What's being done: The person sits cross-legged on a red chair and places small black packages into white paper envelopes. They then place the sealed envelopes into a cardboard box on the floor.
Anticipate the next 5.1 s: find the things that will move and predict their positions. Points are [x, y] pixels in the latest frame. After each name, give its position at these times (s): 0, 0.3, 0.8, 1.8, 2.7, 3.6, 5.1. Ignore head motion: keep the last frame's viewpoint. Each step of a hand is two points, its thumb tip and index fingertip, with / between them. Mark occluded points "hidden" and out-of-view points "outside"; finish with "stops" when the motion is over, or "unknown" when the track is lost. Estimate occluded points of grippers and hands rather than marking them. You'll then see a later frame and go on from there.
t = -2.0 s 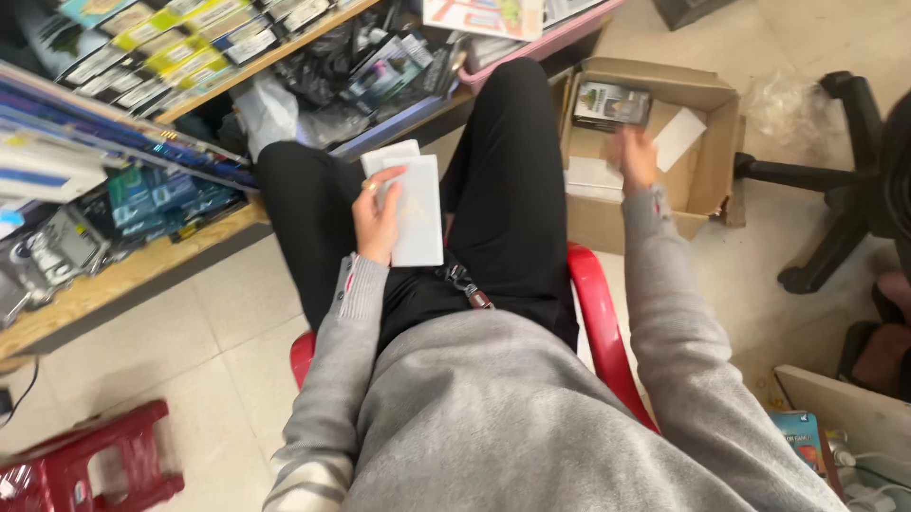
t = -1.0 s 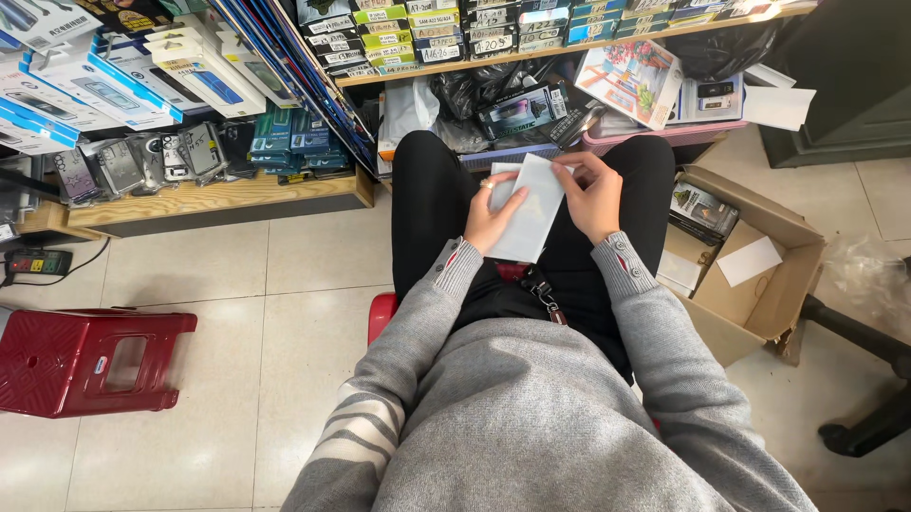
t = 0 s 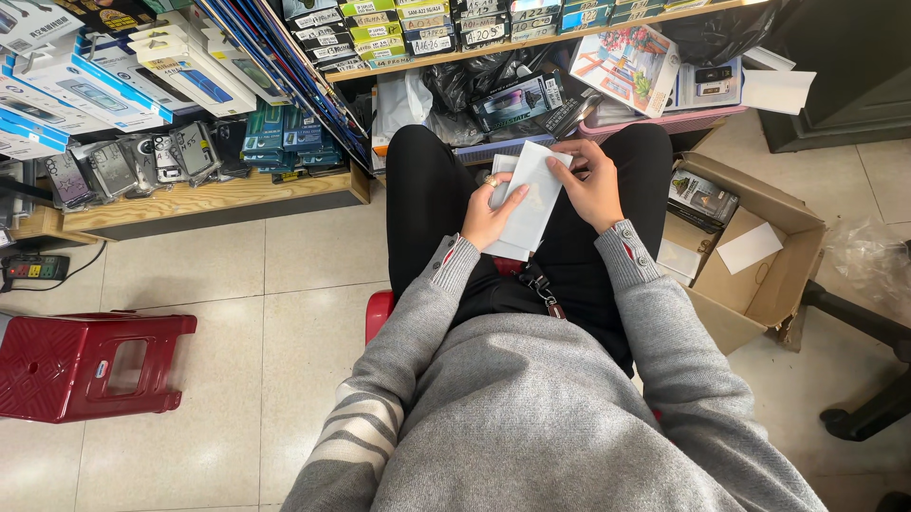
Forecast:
white paper envelope: [531, 196] [533, 197] [533, 199] [530, 197] [515, 215] [522, 225] [517, 218]
black screen protector with gold logo: hidden hidden hidden [612, 148] [528, 139] [553, 155] [534, 143]
stack of white envelopes: [504, 178] [505, 175] [505, 174] [510, 249] stops
left hand: [528, 187]/[521, 180] [531, 188]/[523, 180] [533, 191]/[525, 182] [526, 187]/[521, 190] [509, 173]/[509, 171] [522, 184]/[524, 180] [510, 180]/[512, 174]
right hand: [549, 158]/[554, 148] [550, 160]/[556, 150] [541, 169]/[547, 164] [664, 113]/[662, 111] [529, 179]/[519, 148] [557, 156]/[549, 125] [517, 198]/[504, 172]

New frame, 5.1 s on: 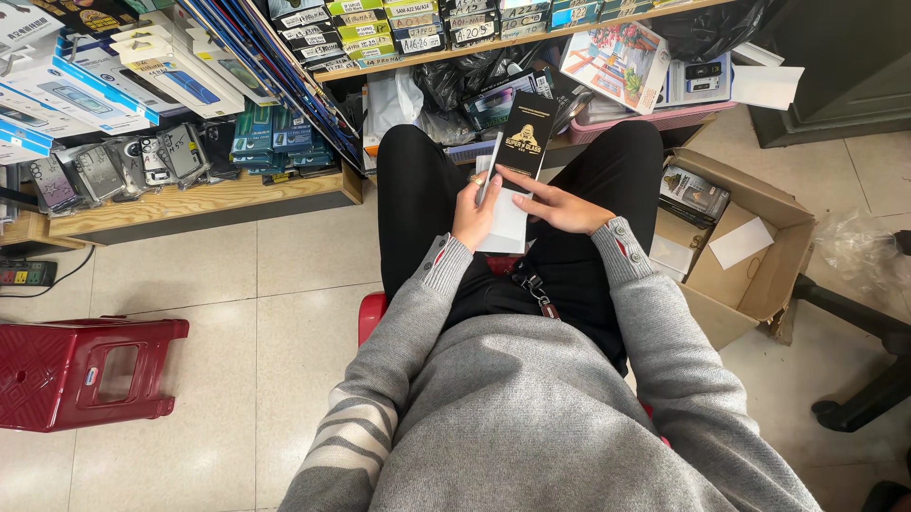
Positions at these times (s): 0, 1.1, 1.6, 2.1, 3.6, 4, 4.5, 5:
black screen protector with gold logo: [524, 141] [526, 141] [532, 143] [531, 143] [531, 169] [564, 131] [567, 121] [559, 128]
stack of white envelopes: [500, 246] [499, 246] [500, 249] [499, 248] [495, 170] stops
left hand: [500, 178]/[503, 172] [502, 176]/[501, 171] [502, 179]/[504, 175] [505, 180]/[506, 173] [508, 179]/[513, 181] stops
right hand: [507, 196]/[495, 170] [524, 174]/[517, 137] [549, 148]/[536, 139] [516, 185]/[506, 154] [545, 169]/[542, 151] [578, 139]/[585, 126] [573, 137]/[588, 126] [571, 142]/[583, 131]

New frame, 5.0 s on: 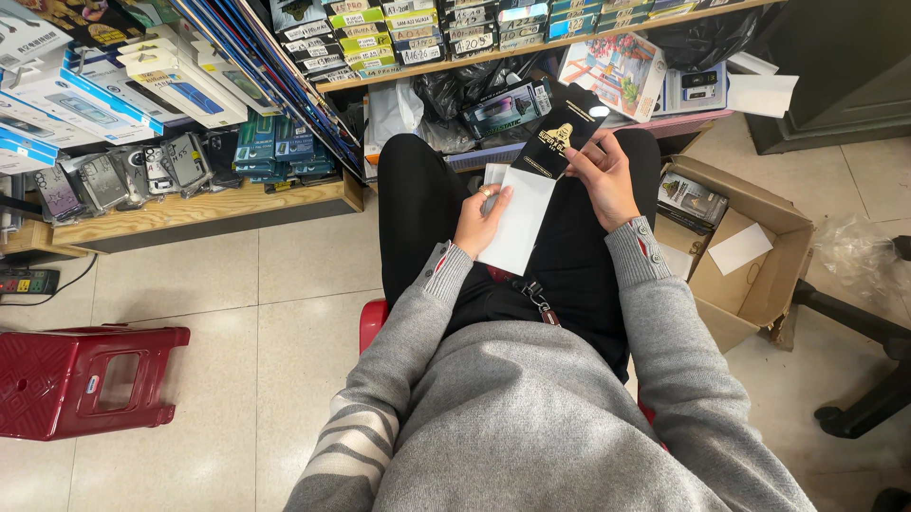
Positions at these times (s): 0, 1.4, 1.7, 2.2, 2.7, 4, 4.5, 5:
white paper envelope: [520, 222] [512, 221] [529, 213] [729, 162] [673, 245] [641, 260] [645, 247] [665, 268]
stack of white envelopes: [494, 176] [490, 176] [505, 169] [535, 172] [545, 178] [537, 190] [538, 183] [517, 158]
left hand: [511, 188]/[512, 192] [503, 186]/[507, 189] [521, 186]/[518, 188] [506, 177]/[534, 190] [531, 185]/[548, 198] [530, 210]/[536, 208] [534, 206]/[539, 202] [532, 188]/[519, 168]
right hand: [569, 151]/[582, 140] [526, 194]/[526, 179] [543, 185]/[541, 175] [760, 176]/[769, 167] [698, 255]/[702, 255] [650, 274]/[655, 256] [659, 246]/[665, 238] [598, 111]/[599, 110]

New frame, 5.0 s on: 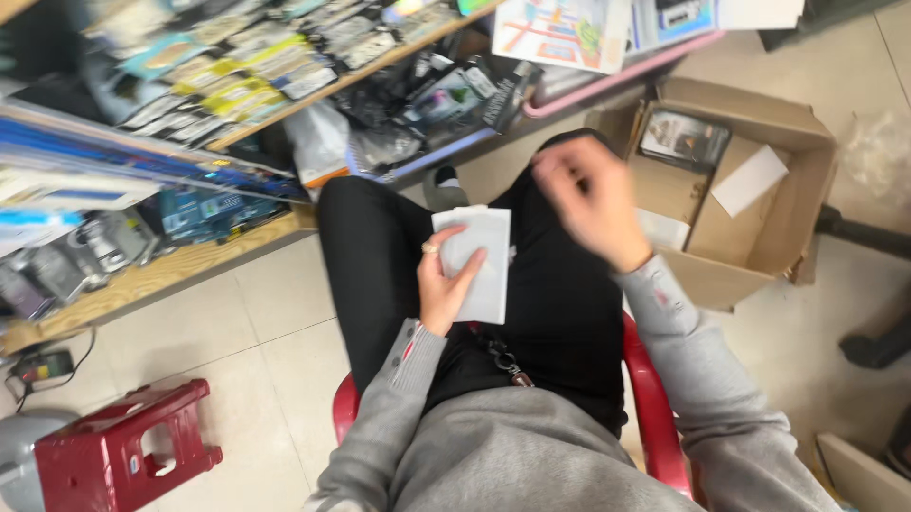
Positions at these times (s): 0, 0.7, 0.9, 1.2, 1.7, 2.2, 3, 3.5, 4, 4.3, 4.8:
white paper envelope: [475, 266] [451, 275] [460, 266] [460, 263] [471, 264] [479, 256] [471, 279] [454, 271] [469, 283] [474, 286] [463, 279]
black screen protector with gold logo: hidden hidden hidden hidden hidden [531, 187] [471, 218] [435, 214] [467, 216] [473, 227] [456, 220]
stack of white envelopes: [455, 218] [412, 254] [460, 312] [453, 315] [458, 323] [462, 313] [462, 323] [458, 311] [461, 323] [463, 326] [461, 317]
left hand: [481, 253]/[462, 228] [456, 263]/[426, 232] [460, 259]/[444, 234] [456, 262]/[441, 237] [466, 270]/[452, 243] [466, 255]/[456, 235] [449, 255]/[443, 272] [427, 247]/[439, 252] [447, 253]/[454, 263] [452, 257]/[445, 275] [441, 249]/[449, 258]
right hand: [536, 163]/[537, 160] [459, 230]/[459, 229] [470, 228]/[471, 224] [472, 228]/[474, 212] [479, 219]/[481, 219] [572, 154]/[566, 153] [508, 202]/[510, 167] [445, 285]/[426, 248] [488, 214]/[466, 203] [485, 229]/[480, 179] [442, 283]/[423, 256]

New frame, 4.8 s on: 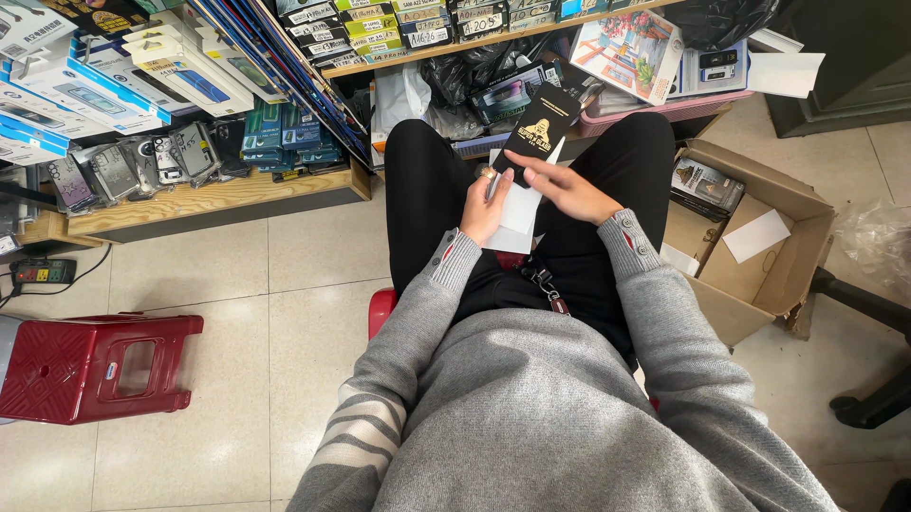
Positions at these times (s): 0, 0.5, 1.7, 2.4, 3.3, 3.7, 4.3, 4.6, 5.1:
right hand: [520, 171]/[504, 155] [570, 125]/[566, 92] [569, 129]/[562, 99] [521, 180]/[506, 165] [566, 129]/[573, 90] [531, 162]/[525, 126] [522, 176]/[505, 164] [527, 161]/[510, 159] [573, 124]/[557, 115]

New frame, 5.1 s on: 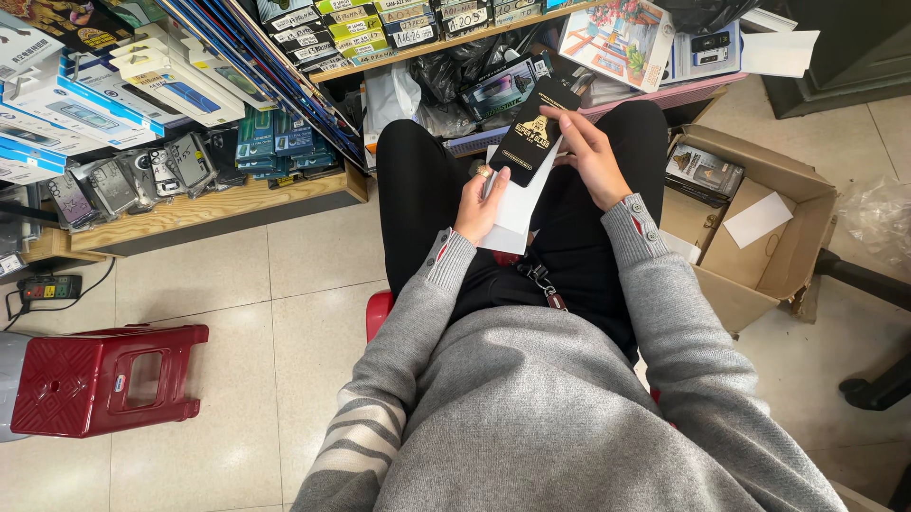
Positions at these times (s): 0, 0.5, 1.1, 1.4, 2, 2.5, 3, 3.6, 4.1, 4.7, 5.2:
white paper envelope: [518, 203] [520, 204] [521, 205] [523, 205] [514, 225] [515, 222] [515, 207] [518, 210] [515, 208] stops
black screen protector with gold logo: [534, 132] [536, 133] [536, 133] [540, 132] [527, 157] [535, 149] [561, 119] [563, 106] [551, 116] [543, 129] [521, 141]
stack of white envelopes: [504, 242] [504, 242] [502, 242] [504, 244] [494, 158] [493, 158] [492, 158] [494, 158] [491, 157] stops
left hand: [507, 173]/[509, 186] [507, 171]/[506, 189] [511, 179]/[512, 183] [526, 173]/[524, 179] [505, 164]/[516, 167] [505, 165]/[509, 172] [512, 172]/[510, 181] [512, 174]/[513, 182] [512, 168]/[514, 175] [516, 170]/[517, 177] [506, 167]/[508, 173]
right hand: [561, 118]/[545, 110] [574, 111]/[568, 86] [552, 128]/[556, 113] [557, 123]/[560, 112] [544, 146]/[543, 132] [552, 137]/[551, 123] [585, 113]/[590, 103] [587, 108]/[604, 108] [574, 115]/[581, 104] [560, 128]/[572, 88] [535, 155]/[533, 122]

